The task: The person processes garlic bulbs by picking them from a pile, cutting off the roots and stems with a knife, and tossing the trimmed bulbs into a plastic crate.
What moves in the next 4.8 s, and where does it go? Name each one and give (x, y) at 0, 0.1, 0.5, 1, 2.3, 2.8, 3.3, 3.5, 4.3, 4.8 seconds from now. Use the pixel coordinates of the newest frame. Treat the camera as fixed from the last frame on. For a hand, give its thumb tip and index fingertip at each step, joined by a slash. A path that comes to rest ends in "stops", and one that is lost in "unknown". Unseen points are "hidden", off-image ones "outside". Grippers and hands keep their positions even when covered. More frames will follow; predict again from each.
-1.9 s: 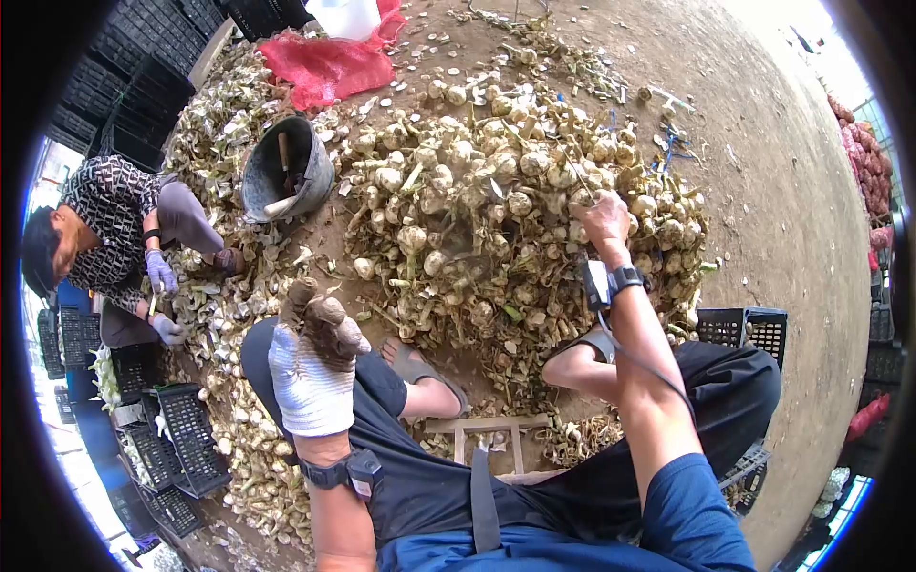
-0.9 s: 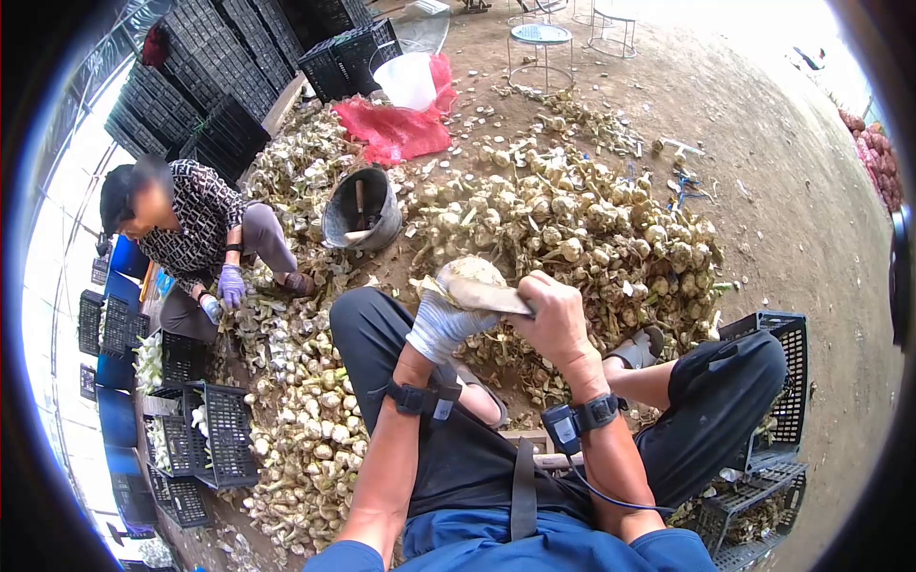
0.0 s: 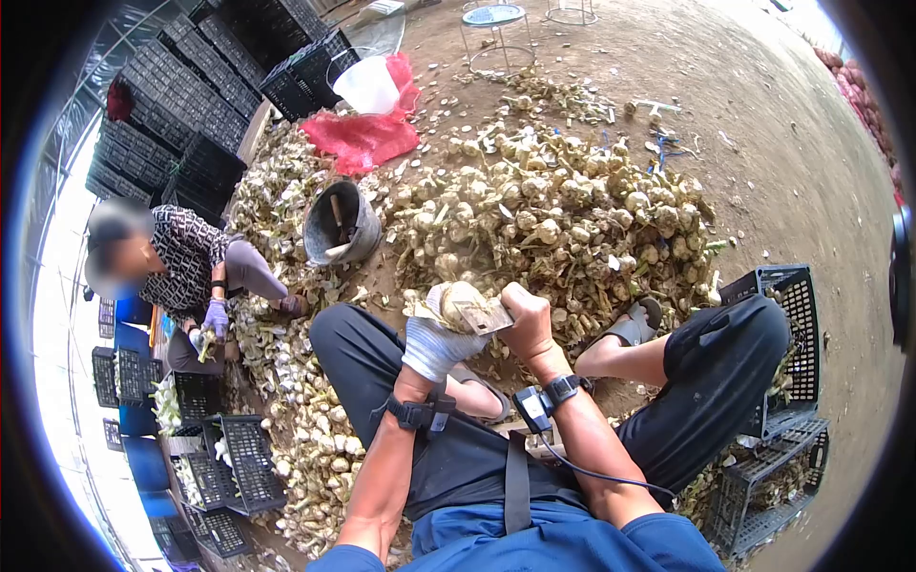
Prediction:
broad-bladed knife: (488, 316) (491, 307) (504, 267) (485, 269) (512, 219) (483, 254) (444, 306) (450, 308) (501, 255) (497, 248)
garlic bulb with stalk: (458, 303) (454, 326) (432, 293) (396, 292) hidden hidden hidden hidden hidden hidden
garlic bulb with stalk: hidden hidden hidden hidden (434, 247) (450, 270) (434, 279) (436, 283) (451, 286) (435, 290)
left hand: (487, 326)/(478, 304) (486, 354)/(465, 304) (425, 329)/(434, 278) (405, 305)/(389, 275) (442, 288)/(432, 249) (463, 282)/(448, 258) (466, 301)/(462, 287) (468, 307)/(464, 293) (481, 301)/(444, 261) (454, 284)/(436, 269)
right hand: (492, 306)/(504, 306) (537, 299)/(547, 304) (488, 303)/(475, 310) (475, 295)/(479, 296) (518, 244)/(532, 243) (485, 277)/(494, 271) (470, 307)/(475, 291) (471, 302)/(477, 293) (474, 291)/(466, 287) (481, 278)/(487, 279)

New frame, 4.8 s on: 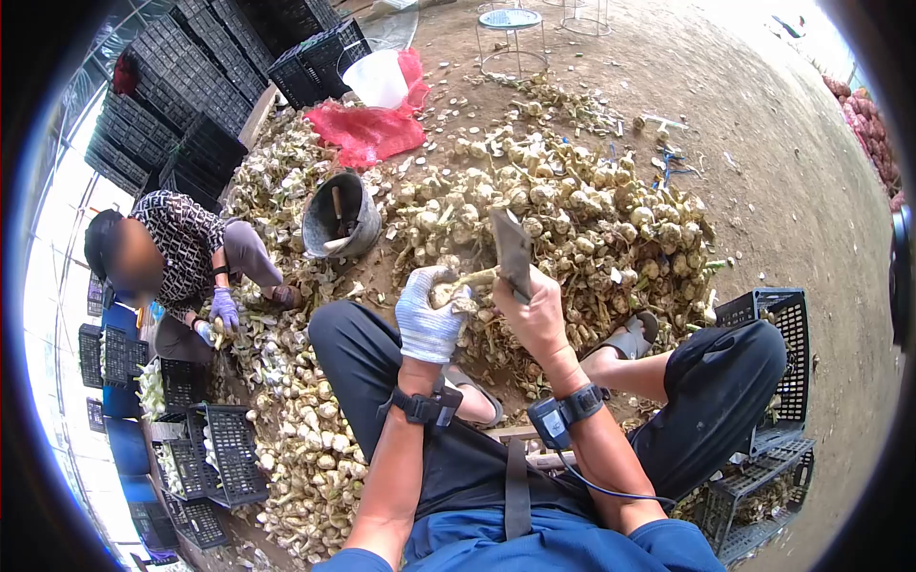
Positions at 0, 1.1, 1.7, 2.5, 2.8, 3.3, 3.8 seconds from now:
broad-bladed knife: (512, 255) (561, 238) (568, 244) (484, 254) (460, 304) (470, 313) (532, 264)
garlic bulb with stalk: hidden hidden (403, 284) (472, 282) (449, 279) (454, 292) (458, 288)
left hand: (465, 288)/(447, 271) (334, 278)/(366, 252) (392, 275)/(412, 252) (489, 293)/(480, 269) (476, 306)/(474, 285) (475, 312)/(474, 304) (470, 301)/(460, 271)
right hand: (495, 284)/(500, 285) (583, 251)/(589, 245) (593, 255)/(593, 254) (478, 289)/(497, 281) (492, 309)/(504, 297) (486, 311)/(499, 300) (507, 286)/(503, 297)

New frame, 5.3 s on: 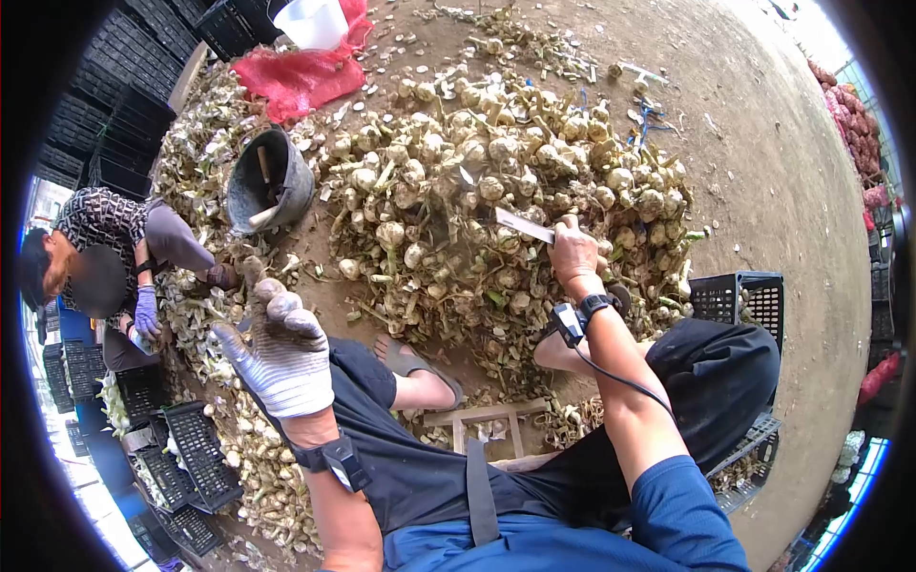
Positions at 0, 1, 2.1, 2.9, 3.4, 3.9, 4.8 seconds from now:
broad-bladed knife: (527, 226) (497, 251) (870, 375) (562, 232) (568, 228) (560, 232) (513, 240)
small garlic bulb: hidden (434, 304) (811, 389) hidden hidden hidden hidden
garlic bulb with stalk: hidden (382, 318) (453, 304) (383, 313) (397, 306) (396, 316) (447, 311)
left hand: (213, 326)/(255, 277) (455, 330)/(423, 282) (500, 310)/(481, 266) (419, 316)/(400, 287) (434, 318)/(420, 286) (436, 328)/(417, 295) (481, 362)/(451, 284)
right hand: (554, 240)/(560, 235) (462, 296)/(446, 289) (847, 363)/(842, 361) (563, 258)/(582, 258) (557, 254)/(573, 258) (557, 263)/(578, 256) (488, 301)/(479, 303)

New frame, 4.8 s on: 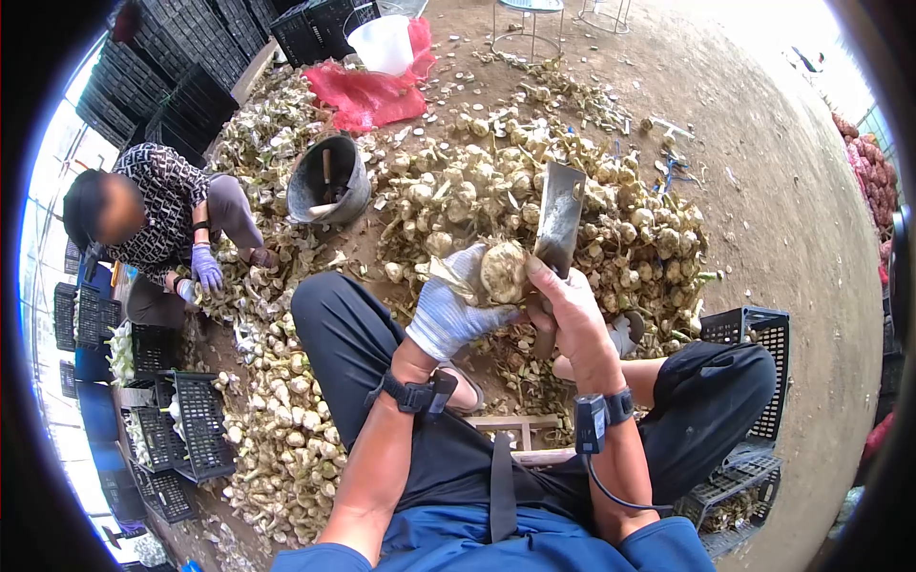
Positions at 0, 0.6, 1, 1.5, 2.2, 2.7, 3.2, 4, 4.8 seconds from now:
broad-bladed knife: (557, 223) (469, 308) (492, 308) (537, 259) (538, 252) (533, 244) (530, 239) (493, 257) (453, 307)
garlic bulb with stalk: (502, 272) (465, 272) (475, 282) (464, 269) (442, 263) (406, 265) hidden hidden hidden
left hand: (525, 312)/(506, 254) (484, 312)/(485, 290) (494, 312)/(492, 287) (466, 302)/(476, 265) (447, 287)/(445, 254) (397, 282)/(414, 238) (312, 263)/(364, 225) (466, 277)/(461, 248) (476, 297)/(464, 262)
right hand: (535, 263)/(526, 272) (502, 318)/(511, 300) (509, 298)/(518, 295) (507, 296)/(499, 298) (516, 284)/(527, 292) (499, 326)/(501, 330) (540, 262)/(552, 260) (502, 275)/(524, 262) (495, 311)/(501, 296)

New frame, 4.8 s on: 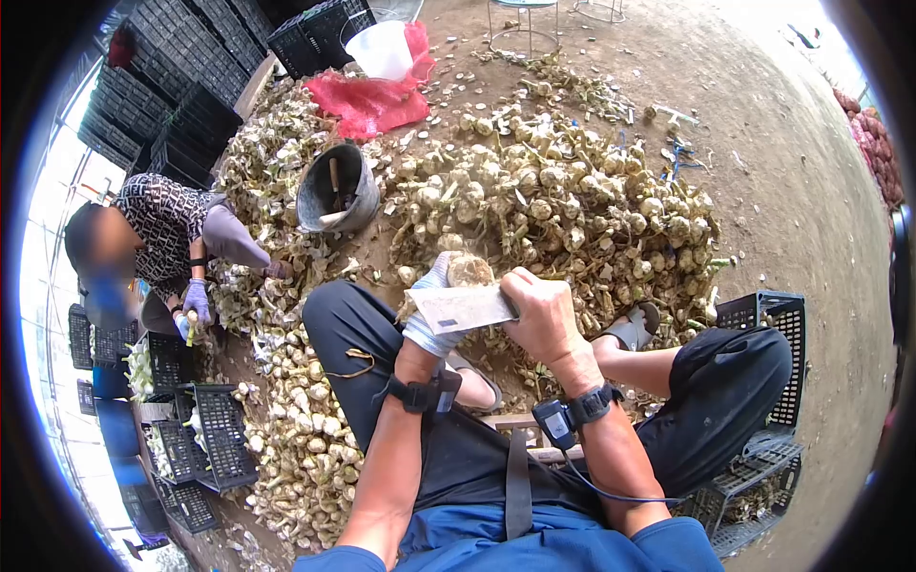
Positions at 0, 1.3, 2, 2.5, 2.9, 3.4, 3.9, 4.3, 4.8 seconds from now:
broad-bladed knife: (464, 307) (531, 247) (507, 270) (543, 265) (533, 277) (562, 256) (553, 226) (513, 259) (468, 305)
garlic bulb with stalk: (468, 273) (424, 279) (441, 294) (224, 323) hidden hidden hidden hidden hidden
garlic bulb with stalk: hidden hidden hidden hidden hidden (425, 270) (488, 278) (469, 265) (469, 273)
left hand: (485, 297)/(472, 262) (433, 303)/(425, 254) (463, 289)/(467, 298) (219, 341)/(253, 255) (325, 277)/(362, 241) (436, 270)/(437, 248) (516, 310)/(487, 262) (481, 280)/(472, 249) (479, 296)/(483, 274)
right hand: (505, 309)/(511, 295) (501, 287)/(496, 292) (508, 288)/(516, 282) (551, 288)/(562, 292) (546, 298)/(557, 294) (537, 283)/(545, 283) (528, 265)/(525, 272) (516, 284)/(529, 276) (504, 311)/(514, 295)

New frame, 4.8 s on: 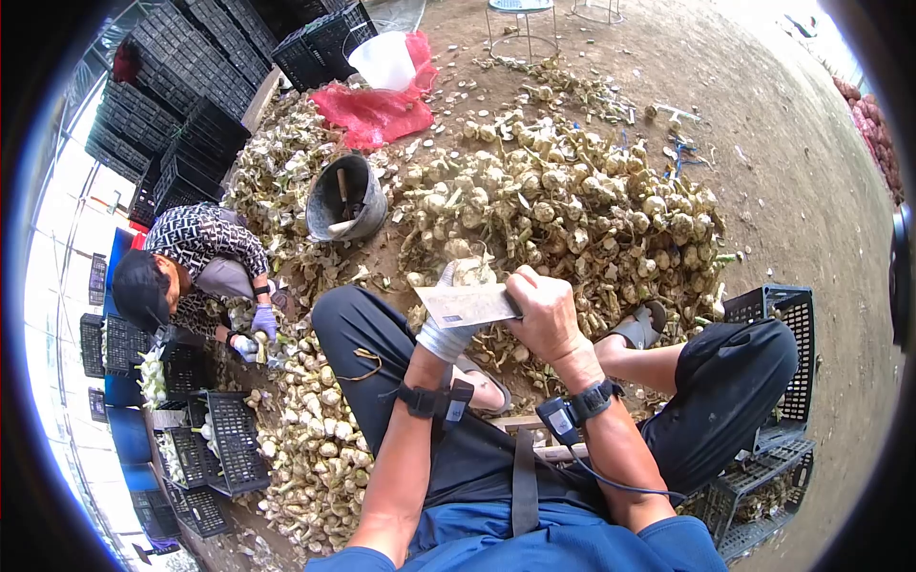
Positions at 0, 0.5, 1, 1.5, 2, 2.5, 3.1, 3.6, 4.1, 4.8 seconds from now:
broad-bladed knife: (469, 305) (487, 315) (561, 283) (557, 236) (509, 267) (541, 275) (480, 281) (553, 227) (519, 260) (450, 306)
garlic bulb with stalk: (472, 275) (478, 286) (496, 287) (441, 284) (433, 278) (252, 314) hidden hidden hidden hidden
garlic bulb with stalk: hidden hidden hidden hidden hidden hidden hidden (408, 282) (431, 240) (443, 270)
left hand: (482, 297)/(486, 275) (485, 302)/(486, 279) (525, 308)/(504, 271) (445, 293)/(436, 259) (429, 281)/(440, 264) (248, 321)/(284, 245) (326, 276)/(360, 247) (401, 271)/(420, 264) (389, 251)/(438, 233) (463, 304)/(460, 271)
right hand: (505, 310)/(514, 293) (510, 307)/(520, 298) (553, 276)/(560, 281) (516, 276)/(521, 279) (504, 291)/(507, 284) (550, 306)/(560, 308) (495, 293)/(511, 283) (533, 256)/(534, 260) (484, 315)/(484, 296) (486, 306)/(492, 286)

